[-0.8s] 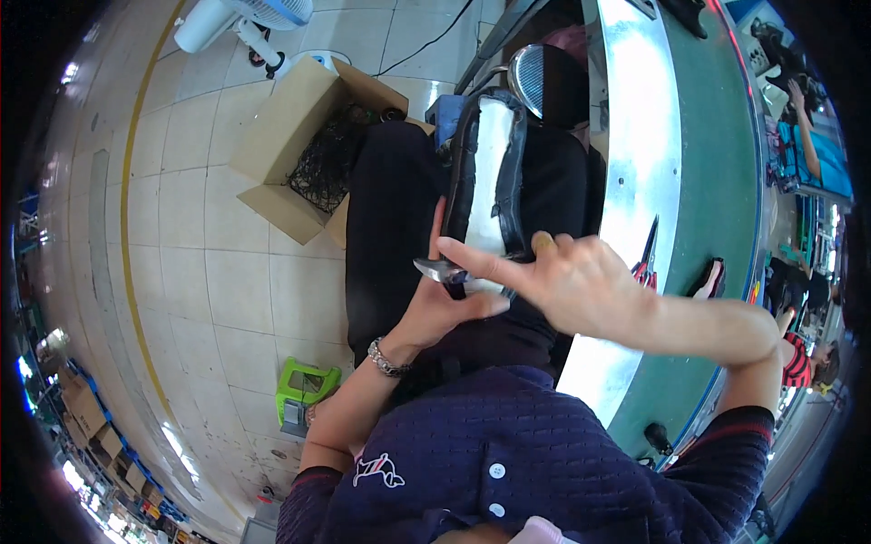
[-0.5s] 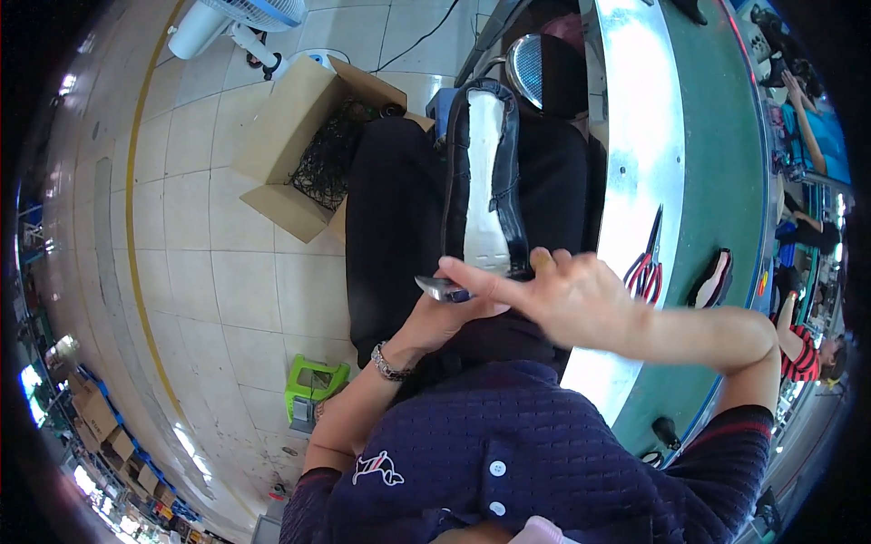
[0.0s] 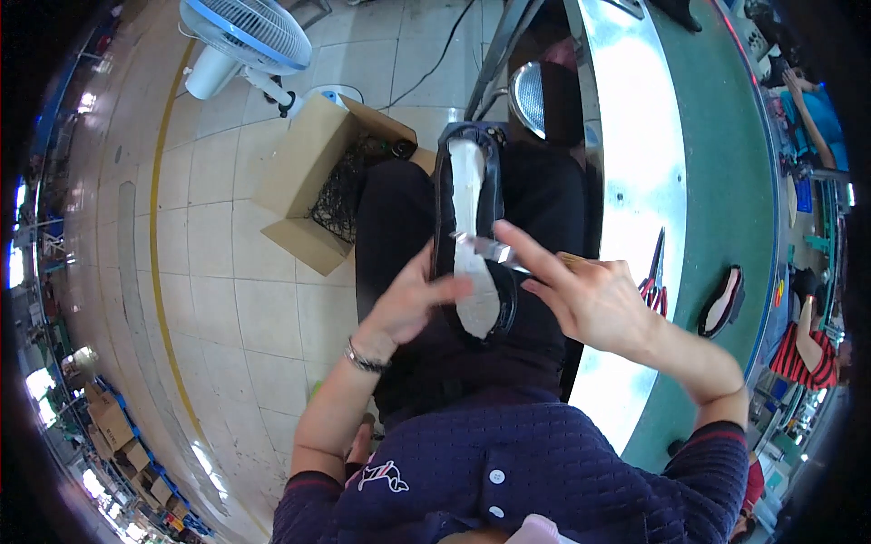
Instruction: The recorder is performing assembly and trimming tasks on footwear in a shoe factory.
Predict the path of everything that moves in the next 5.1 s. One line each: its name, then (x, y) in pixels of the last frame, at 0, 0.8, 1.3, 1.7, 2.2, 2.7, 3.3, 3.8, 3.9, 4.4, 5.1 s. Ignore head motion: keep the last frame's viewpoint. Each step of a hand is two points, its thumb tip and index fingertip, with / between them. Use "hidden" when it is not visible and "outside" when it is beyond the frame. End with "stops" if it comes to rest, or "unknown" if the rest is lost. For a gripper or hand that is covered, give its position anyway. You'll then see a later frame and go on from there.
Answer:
black ankle boot on a last: (474, 228) (477, 267) (487, 283) (484, 301) (475, 267) (483, 265) (480, 278) (484, 281) (483, 279) (483, 279) (446, 215)
green-handled lasting pliers: (514, 260) (623, 259) (558, 348) (553, 359) (547, 328) (629, 251) stops
left hand: (476, 286)/(472, 239) (490, 330)/(455, 223) (488, 289)/(479, 225) (524, 282)/(507, 261) (506, 226)/(502, 225) (500, 223)/(500, 220) (501, 333)/(467, 271) (509, 337)/(474, 280) (507, 340)/(473, 280) (504, 351)/(475, 285) (493, 300)/(470, 221)
right hand: (543, 289)/(505, 233) (621, 273)/(629, 258) (546, 358)/(535, 357) (532, 365)/(553, 381) (523, 323)/(557, 353) (635, 255)/(640, 228) (466, 259)/(475, 225) (478, 248)/(493, 229) (477, 244)/(491, 230) (511, 306)/(494, 216) (524, 322)/(532, 229)

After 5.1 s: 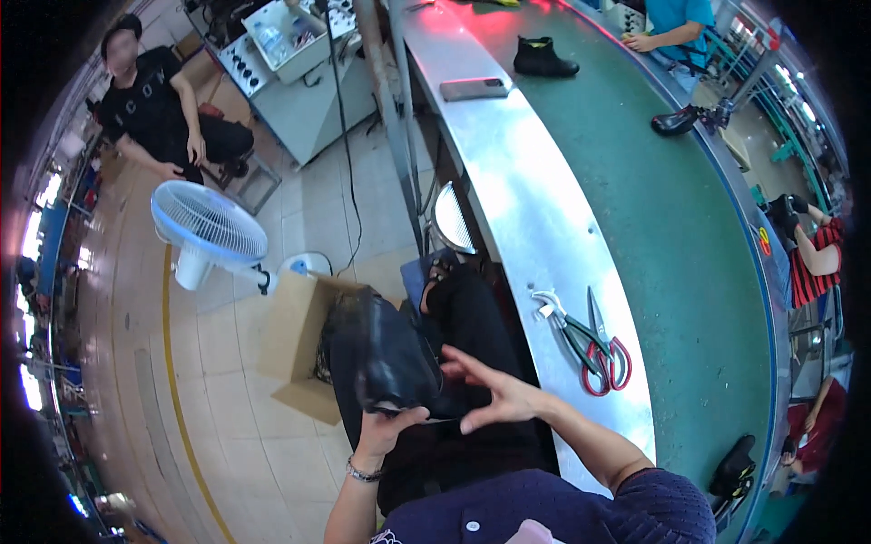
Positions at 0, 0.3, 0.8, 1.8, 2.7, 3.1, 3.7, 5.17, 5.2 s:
black ankle boot on a last: (392, 356) (488, 297) (675, 264) stops
black ankle boot on a last: (543, 60) (543, 60) (543, 60) (533, 58) (464, 291) (436, 361) (415, 356) (307, 352) (305, 353)
green-handled lasting pliers: (568, 326) (568, 326) (568, 326) (568, 326) (568, 326) (568, 326) (568, 326) (399, 322) (398, 322)
left hand: (431, 415)/(398, 359) (459, 364)/(422, 290) (343, 332)/(313, 305) (352, 313)/(336, 299) (464, 381)/(451, 287) (434, 407)/(442, 363) (437, 411)/(394, 342) (371, 330)/(353, 301) (370, 325)/(355, 300)
right hand: (457, 426)/(444, 350) (528, 355)/(530, 311) (661, 252)/(676, 241) (542, 56)/(553, 52) (481, 239)/(484, 229) (438, 380)/(423, 330) (533, 316)/(546, 275) (397, 337)/(397, 302) (398, 337)/(396, 299)

